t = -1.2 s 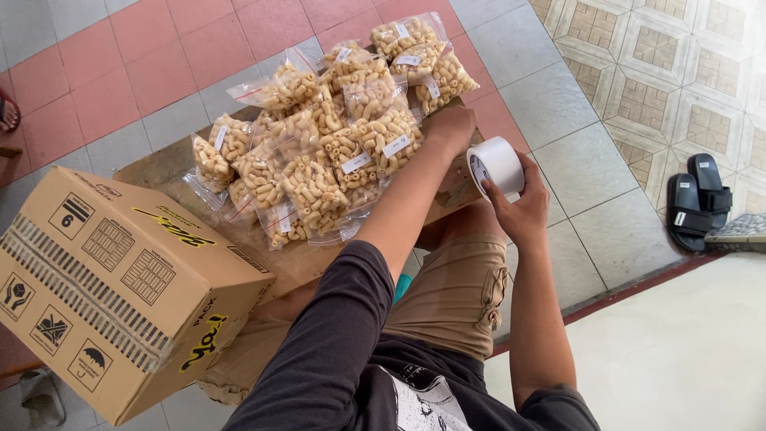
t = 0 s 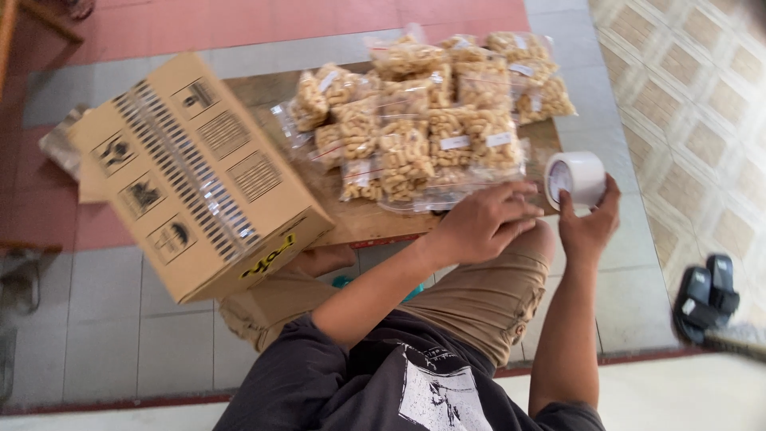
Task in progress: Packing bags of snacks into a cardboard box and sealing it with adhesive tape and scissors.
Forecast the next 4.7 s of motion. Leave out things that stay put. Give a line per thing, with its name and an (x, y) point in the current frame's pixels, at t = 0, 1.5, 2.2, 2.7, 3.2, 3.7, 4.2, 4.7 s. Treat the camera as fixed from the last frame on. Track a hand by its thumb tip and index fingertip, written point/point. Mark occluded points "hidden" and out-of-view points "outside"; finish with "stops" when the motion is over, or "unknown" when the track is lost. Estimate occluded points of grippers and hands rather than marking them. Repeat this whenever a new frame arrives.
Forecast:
roll of clear adhesive tape: (576, 180) (529, 180) stops
taped cardboard box with printed symbols: (195, 180) (219, 168) (234, 158) (233, 160) (243, 177) (252, 183) (235, 191) (226, 193)
left hand: (533, 224)/(539, 214) (256, 262)/(217, 209) (268, 252)/(216, 201) (267, 252)/(215, 204) (232, 304)/(223, 247) (215, 319)/(133, 307) (236, 294)/(164, 311) (191, 298)/(118, 322)
right hand: (561, 191)/(609, 172) (157, 194)/(138, 164) (91, 124)/(126, 100) (88, 126)/(122, 103) (128, 121)/(160, 99) (146, 129)/(166, 97) (144, 119)/(192, 103) (147, 121)/(203, 111)

